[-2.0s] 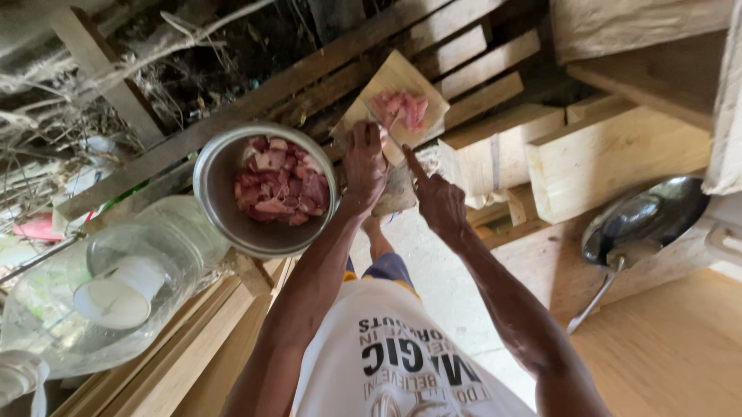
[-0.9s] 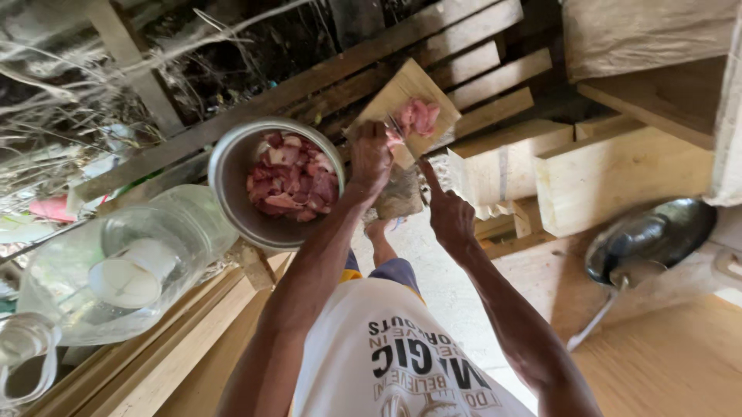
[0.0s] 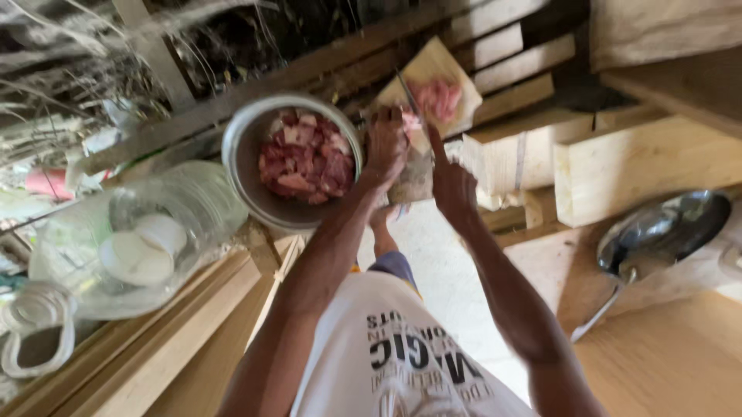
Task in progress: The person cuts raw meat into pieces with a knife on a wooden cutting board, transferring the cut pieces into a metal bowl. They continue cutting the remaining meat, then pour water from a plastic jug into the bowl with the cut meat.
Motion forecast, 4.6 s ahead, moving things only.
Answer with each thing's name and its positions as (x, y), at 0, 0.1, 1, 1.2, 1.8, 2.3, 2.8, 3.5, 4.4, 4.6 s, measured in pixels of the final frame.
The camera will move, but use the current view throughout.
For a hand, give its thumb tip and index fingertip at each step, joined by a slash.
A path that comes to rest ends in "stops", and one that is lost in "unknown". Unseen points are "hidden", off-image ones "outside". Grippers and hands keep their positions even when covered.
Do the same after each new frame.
large kitchen knife: (416, 108) (421, 111) (448, 52) (464, 49) (448, 47) (478, 33) (422, 117) (417, 130) (477, 57) (467, 67)
long strip of raw meat: (438, 98) (438, 98) (432, 102) (435, 100) (438, 112) (447, 93) (444, 92) (447, 105) (431, 124) (425, 126)
left hand: (407, 116)/(412, 97) (409, 120)/(416, 103) (296, 178)/(296, 153) (305, 159)/(292, 165) (364, 129)/(342, 130) (420, 116)/(427, 102) (407, 95)/(413, 97) (393, 92)/(392, 100) (415, 70)/(421, 56) (404, 83)/(409, 73)
right hand: (435, 154)/(435, 111) (441, 167)/(442, 123) (432, 115)/(449, 105) (456, 91)/(464, 96) (452, 114)/(449, 115) (471, 85)/(466, 83) (433, 163)/(452, 131) (430, 178)/(441, 171) (453, 102)/(465, 102) (448, 103)/(458, 102)

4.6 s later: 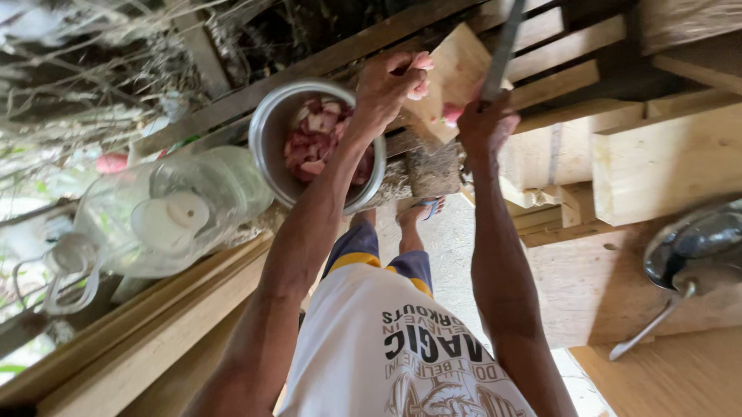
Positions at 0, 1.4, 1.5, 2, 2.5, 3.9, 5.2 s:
large kitchen knife: (502, 52) (334, 100) (328, 105) (476, 65) (448, 77) (442, 86) (442, 86)
left hand: (428, 66)/(434, 56) (300, 169)/(305, 164) (298, 161)/(304, 167) (327, 164)/(334, 133) (282, 146)/(282, 134) (329, 171)/(318, 147) (289, 116)/(271, 87)
right hand: (479, 90)/(490, 89) (354, 159)/(369, 162) (348, 165)/(363, 166) (457, 129)/(474, 114) (428, 140)/(417, 131) (339, 155)/(334, 140) (321, 152)/(315, 114)

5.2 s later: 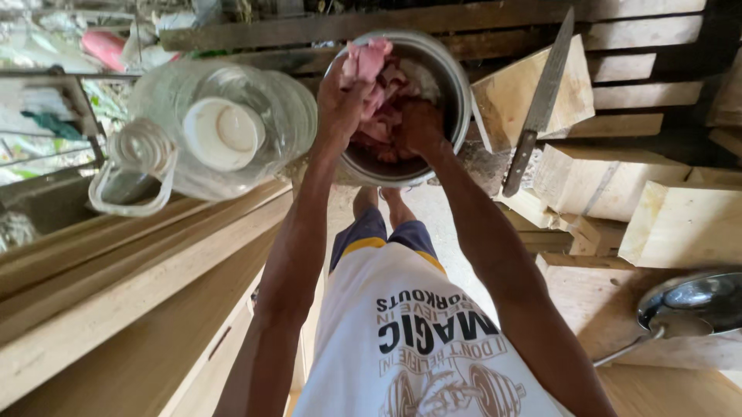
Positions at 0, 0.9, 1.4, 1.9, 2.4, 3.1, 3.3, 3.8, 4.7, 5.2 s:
left hand: (376, 68)/(366, 29) (395, 141)/(387, 100) (426, 137)/(429, 111) (379, 85)/(379, 69) (352, 114)/(348, 93) (327, 113)/(328, 96) (327, 114)/(328, 97) (335, 119)/(336, 101) (405, 125)/(407, 117) (394, 115)/(393, 98)
right hand: (382, 116)/(390, 75) (399, 102)/(401, 91) (424, 104)/(423, 82) (408, 129)/(420, 120) (356, 127)/(368, 125) (337, 110)/(342, 112) (362, 120)/(363, 116) (345, 133)/(353, 127) (412, 134)/(430, 98) (410, 119)/(407, 98)

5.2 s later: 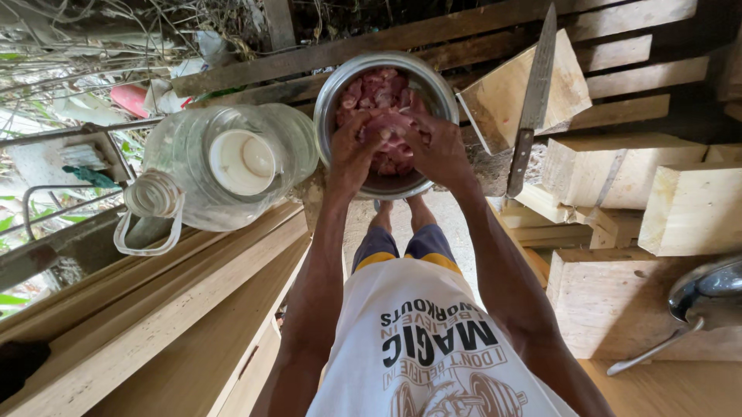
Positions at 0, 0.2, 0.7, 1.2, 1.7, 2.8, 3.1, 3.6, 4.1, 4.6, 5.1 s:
large kitchen knife: (536, 90) (536, 90) (536, 90) (536, 90) (536, 90) (523, 122) (510, 127) (512, 82) (504, 138) (537, 71) (521, 84)
chunk of raw meat: hidden hidden hidden (372, 140) (385, 147) (504, 109) (509, 108) (511, 104) (513, 103) (514, 101) (481, 117)
left hand: (389, 130)/(387, 114) (359, 116)/(354, 96) (335, 136)/(333, 123) (369, 154)/(363, 129) (380, 156)/(376, 139) (497, 108)/(495, 99) (494, 113)/(506, 103) (491, 108)/(499, 103) (495, 114)/(499, 111) (351, 140)/(353, 107) (390, 159)/(391, 148)
right hand: (405, 132)/(400, 113) (379, 153)/(371, 133) (346, 146)/(339, 138) (371, 148)/(369, 140) (391, 156)/(387, 138) (504, 198)/(524, 163) (499, 209)/(514, 161) (497, 165)/(512, 123) (491, 200)/(508, 163) (502, 105)/(530, 88) (478, 121)/(478, 116)

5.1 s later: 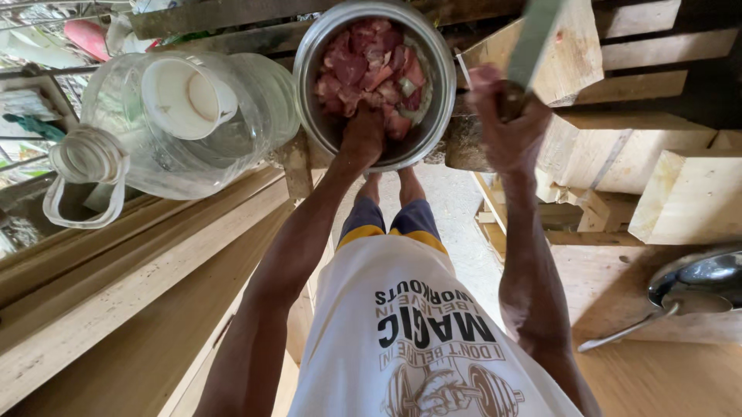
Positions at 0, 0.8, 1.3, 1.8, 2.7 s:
large kitchen knife: (533, 41) (528, 35) (467, 65) stops
left hand: (380, 123)/(383, 110) (391, 115)/(389, 108) (378, 117)/(371, 93) (353, 140)/(339, 112) (349, 99)/(309, 93)
right hand: (479, 83)/(480, 77) (520, 84)/(536, 72) (230, 94)/(251, 88) (211, 93)/(179, 64) (190, 83)/(198, 81)

